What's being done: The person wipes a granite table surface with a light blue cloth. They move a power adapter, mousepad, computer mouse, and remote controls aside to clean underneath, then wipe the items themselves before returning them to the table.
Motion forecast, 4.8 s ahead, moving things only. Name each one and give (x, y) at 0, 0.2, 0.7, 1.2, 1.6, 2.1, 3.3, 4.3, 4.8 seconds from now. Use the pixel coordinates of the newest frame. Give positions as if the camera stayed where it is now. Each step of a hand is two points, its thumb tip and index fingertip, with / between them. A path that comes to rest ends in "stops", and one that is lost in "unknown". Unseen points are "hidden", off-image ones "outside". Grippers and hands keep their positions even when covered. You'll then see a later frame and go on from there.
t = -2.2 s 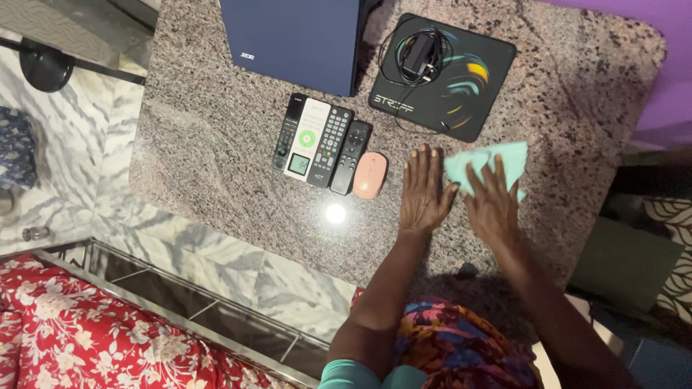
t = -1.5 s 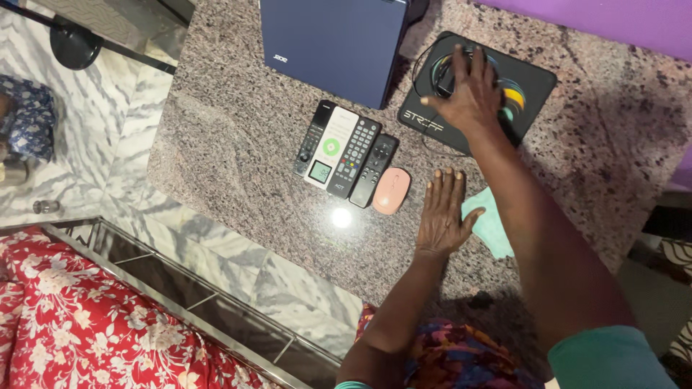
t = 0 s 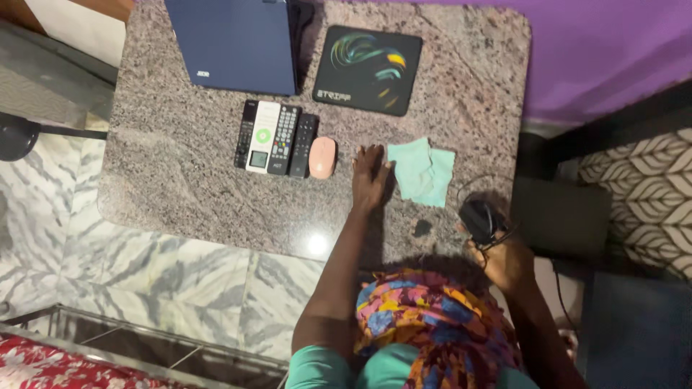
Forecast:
black power adapter with cable: (479, 220) (471, 214) (400, 224) (357, 214) (341, 206) (342, 209) (357, 227) (354, 201) (360, 213)
left hand: (392, 163)/(380, 146) (409, 195)/(402, 174) (389, 227)/(386, 206) (344, 218)/(340, 200) (317, 213)/(318, 195) (314, 214)/(325, 208) (348, 220)/(349, 199) (326, 208)/(331, 191) (337, 209)/(356, 207)
right hand: (507, 223)/(479, 209) (502, 223)/(470, 201) (431, 210)/(399, 207) (399, 242)/(392, 222) (429, 250)/(428, 228) (447, 218)/(443, 212) (489, 251)/(475, 239) (381, 257)/(376, 245) (400, 254)/(395, 245)

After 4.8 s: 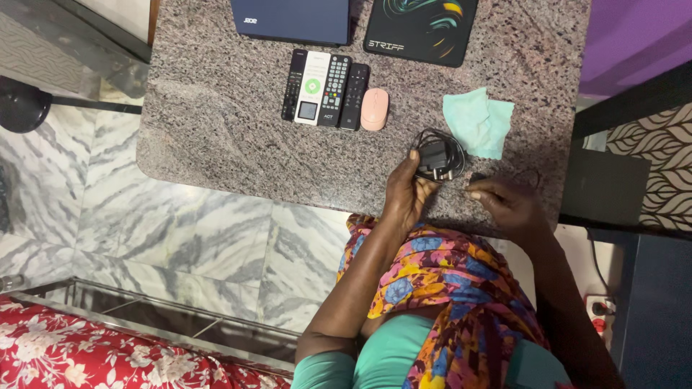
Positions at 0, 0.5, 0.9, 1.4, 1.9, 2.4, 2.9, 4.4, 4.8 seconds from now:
black power adapter with cable: (435, 157) (447, 180) (453, 187) (429, 173) (427, 159) (444, 185) (452, 196) (431, 168) (443, 174)
left hand: (412, 152)/(427, 154) (433, 168)/(440, 163) (451, 187)/(443, 160) (427, 168)/(422, 158) (405, 154)/(420, 154) (428, 171)/(435, 166) (448, 189)/(442, 172) (407, 168)/(428, 165) (417, 176)/(434, 162)
right hand: (479, 196)/(472, 187) (492, 186)/(492, 178) (483, 169)/(482, 164) (449, 188)/(430, 164) (447, 199)/(437, 198) (476, 194)/(475, 183) (486, 159)/(487, 151) (458, 192)/(457, 185) (466, 193)/(466, 190)

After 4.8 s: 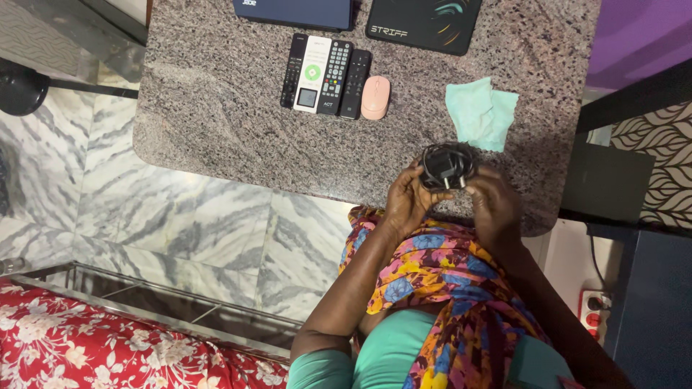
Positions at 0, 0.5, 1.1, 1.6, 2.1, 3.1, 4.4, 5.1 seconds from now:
black power adapter with cable: (447, 165) (448, 168) (444, 178) (444, 182) (448, 184) (445, 180) (449, 175) (449, 167)
left hand: (419, 166)/(438, 152) (429, 173)/(430, 156) (435, 164)/(447, 164) (432, 163)/(458, 181) (436, 164)/(458, 181) (435, 161)/(454, 177) (441, 161)/(446, 159) (440, 158)/(440, 150)
right hand: (470, 185)/(470, 182) (475, 169)/(471, 165) (469, 172)/(463, 164) (469, 181)/(466, 169) (481, 181)/(476, 168) (473, 183)/(470, 171) (473, 173)/(471, 165) (457, 178)/(463, 159)

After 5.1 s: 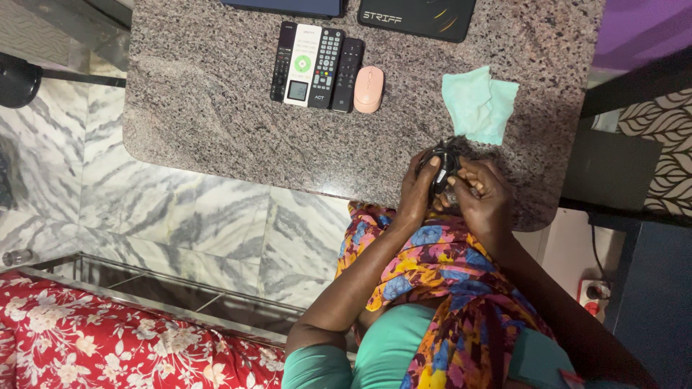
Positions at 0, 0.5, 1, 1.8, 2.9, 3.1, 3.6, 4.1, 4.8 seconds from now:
black power adapter with cable: (443, 169) (442, 172) (438, 175) (444, 167) (452, 150) (453, 148) (454, 94) (391, 62) (388, 71)
left hand: (434, 160)/(435, 149) (433, 161)/(434, 150) (428, 159)/(444, 167) (415, 154)/(446, 149) (443, 168)/(436, 134) (426, 141)/(424, 123) (419, 138)/(407, 113) (418, 129)/(400, 105) (416, 123)/(398, 102)
right hand: (451, 180)/(457, 161) (460, 179)/(461, 164) (463, 179)/(461, 170) (489, 163)/(485, 144) (461, 161)/(462, 144) (462, 154)/(462, 140) (458, 103)/(463, 89) (397, 67)/(404, 51) (408, 63)/(411, 53)

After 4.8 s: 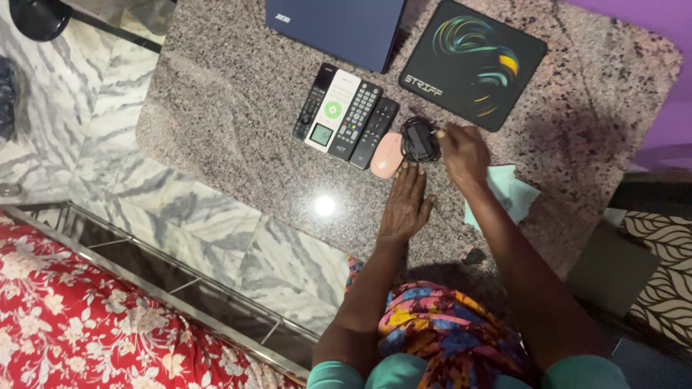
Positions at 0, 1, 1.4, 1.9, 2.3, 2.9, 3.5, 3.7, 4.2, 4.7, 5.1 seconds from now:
black patterned mousepad: (472, 65) (466, 66) (461, 61) (537, 59) (560, 184) (473, 247) (433, 232) (428, 234) (428, 233) (433, 228) (438, 232)
light blue cloth: (505, 196) (505, 196) (505, 196) (505, 196) (505, 196) (505, 196) (505, 196) (474, 193) (501, 187) (438, 250) (462, 223)
left hand: (433, 197)/(421, 170) (429, 196)/(418, 171) (429, 194)/(417, 170) (430, 195)/(420, 170) (431, 200)/(419, 173) (381, 222)/(405, 230) (380, 232)/(380, 229) (376, 238)/(377, 232) (380, 233)/(380, 230) (380, 231)/(380, 230) (385, 231)/(384, 230)
right hand: (441, 135)/(447, 125) (492, 115)/(514, 101) (483, 111)/(489, 111) (559, 88)/(567, 85) (595, 223)/(606, 215) (473, 289)/(472, 284) (501, 269)/(504, 265) (487, 217)/(508, 198) (507, 178)/(534, 168) (435, 263)/(440, 239) (457, 232)/(465, 209)

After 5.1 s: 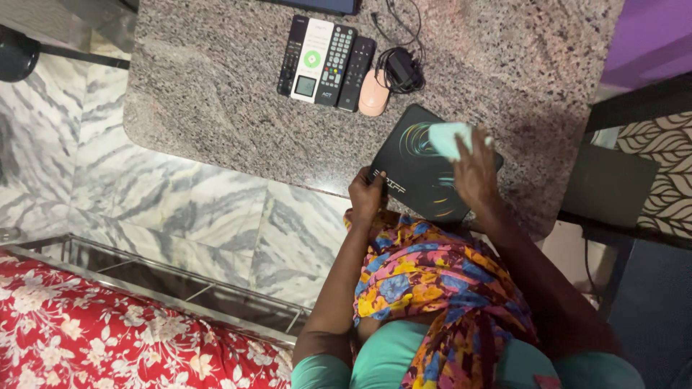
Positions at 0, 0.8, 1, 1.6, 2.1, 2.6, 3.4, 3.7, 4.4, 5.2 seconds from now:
black patterned mousepad: (435, 164) (463, 147) (497, 131) (484, 137) stops
light blue cloth: (455, 140) (496, 214) (550, 186) (545, 170) (502, 130) (454, 118) (508, 131) (506, 133) (511, 126) (508, 118)
left hand: (382, 172)/(381, 173) (458, 155)/(455, 147) (488, 135)/(483, 127) (425, 165)/(416, 145) (429, 163)/(423, 137) (427, 161)/(421, 136) (422, 162)/(425, 137) (428, 166)/(424, 136) (430, 165)/(422, 132) (431, 164)/(419, 132)
right hand: (453, 158)/(456, 132) (494, 209)/(484, 204) (537, 190)/(533, 181) (531, 183)/(544, 172) (492, 147)/(497, 129) (449, 134)/(446, 119) (497, 152)/(506, 132) (499, 153)/(511, 133) (499, 145)/(513, 124) (487, 146)/(494, 125)

